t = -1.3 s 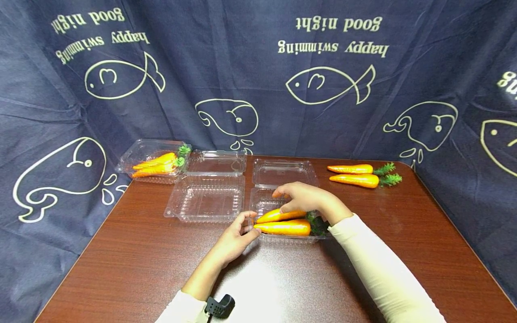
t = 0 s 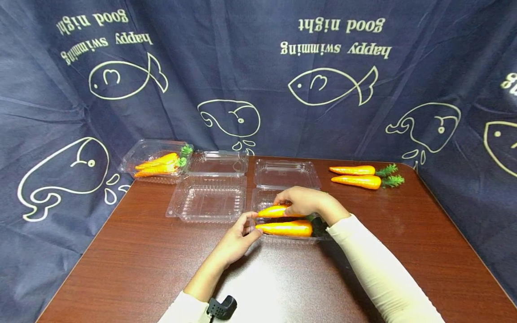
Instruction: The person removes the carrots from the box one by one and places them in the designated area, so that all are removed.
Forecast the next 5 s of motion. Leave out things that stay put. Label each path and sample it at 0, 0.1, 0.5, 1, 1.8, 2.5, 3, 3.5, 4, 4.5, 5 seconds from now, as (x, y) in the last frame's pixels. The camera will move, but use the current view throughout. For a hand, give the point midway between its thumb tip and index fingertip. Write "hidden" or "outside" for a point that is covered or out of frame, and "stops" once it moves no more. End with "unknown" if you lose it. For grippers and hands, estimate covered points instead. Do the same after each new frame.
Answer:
orange toy carrot: (284, 211) (283, 210) (286, 205) (295, 201) (320, 198) (333, 200) (348, 204) (356, 203) (356, 195) (357, 190) (358, 189)
right hand: (284, 213) (285, 211) (289, 206) (300, 201) (325, 199) (338, 201) (353, 204) (360, 203) (360, 195) (360, 190) (361, 189)

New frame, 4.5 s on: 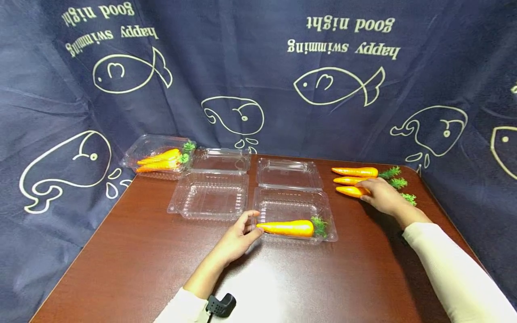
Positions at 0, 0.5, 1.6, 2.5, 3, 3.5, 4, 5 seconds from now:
orange toy carrot: (360, 192) (362, 190) hidden (374, 188) stops
orange toy carrot: (293, 229) (293, 229) (293, 229) (293, 229) (293, 229) (293, 229) (293, 228) (296, 200)
right hand: (363, 192) (364, 191) (332, 182) (299, 202) (286, 214) (282, 227) (283, 228) (294, 202)

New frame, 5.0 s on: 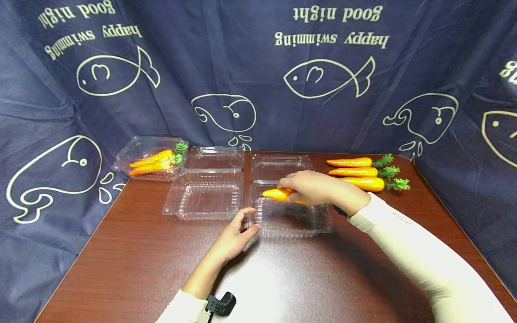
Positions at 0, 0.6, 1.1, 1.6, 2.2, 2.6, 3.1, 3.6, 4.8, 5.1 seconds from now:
orange toy carrot: (291, 196) (313, 192) (340, 192) (354, 193) (363, 194) (362, 194) (361, 194) (360, 194) (374, 207) (374, 207)
right hand: (289, 198) (313, 194) (338, 193) (352, 194) (362, 195) (362, 195) (360, 196) (358, 195) (327, 197) (326, 194)

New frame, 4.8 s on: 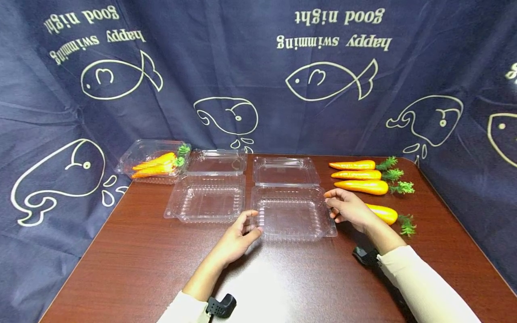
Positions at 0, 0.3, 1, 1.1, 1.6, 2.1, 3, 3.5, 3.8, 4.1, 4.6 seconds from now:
open clear plastic clamshell box: (289, 196) (289, 194) (283, 189) (282, 189) (280, 187) stops
closed clear plastic box of carrots: (154, 161) (154, 161) (154, 161) (154, 161) (154, 161) (154, 161) (154, 162) (144, 177) (139, 184) (133, 193) (124, 206)
left hand: (265, 222) (265, 220) (253, 221) (250, 224) (217, 217) (184, 187) (164, 175) (157, 185) (149, 197) (144, 206) (137, 220)
right hand: (330, 200) (329, 197) (322, 191) (321, 190) (317, 187) stops

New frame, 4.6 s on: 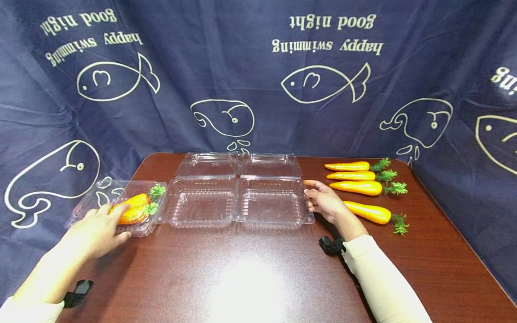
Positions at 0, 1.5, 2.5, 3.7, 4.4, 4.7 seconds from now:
open clear plastic clamshell box: (272, 188) (271, 187) (260, 187) (241, 187) (234, 186) (231, 185)
open clear plastic clamshell box: (204, 188) (203, 189) (193, 187) (174, 185) (169, 186) (166, 186)
closed clear plastic box of carrots: (120, 207) (104, 243) (112, 250) (140, 251) (144, 251) (141, 254)
left hand: (133, 222) (108, 259) (116, 267) (146, 268) (151, 269) (145, 272)
right hand: (309, 187) (307, 187) (297, 188) (276, 187) (269, 185) (267, 184)

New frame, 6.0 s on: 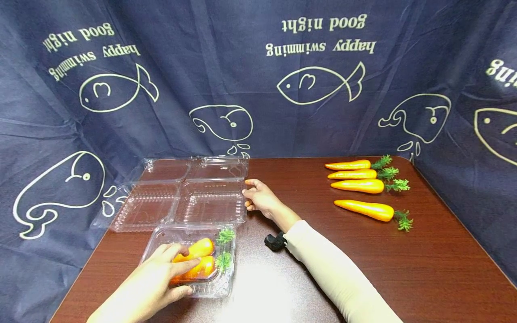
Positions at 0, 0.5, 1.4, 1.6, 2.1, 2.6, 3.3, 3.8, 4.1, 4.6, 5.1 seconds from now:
closed clear plastic box of carrots: (191, 260) (217, 264) (248, 266) (256, 265) (276, 260) (291, 248) (286, 226) (283, 220) (281, 216) (280, 211) (279, 208)
left hand: (203, 279) (229, 283) (265, 284) (273, 285) (286, 285) (301, 271) (296, 244) (292, 237) (289, 233) (288, 226) (285, 221)
right hand: (248, 188) (242, 188) (264, 190) (271, 191) (296, 212) (312, 225) (305, 236) (303, 233) (301, 226) (299, 219) (299, 214)

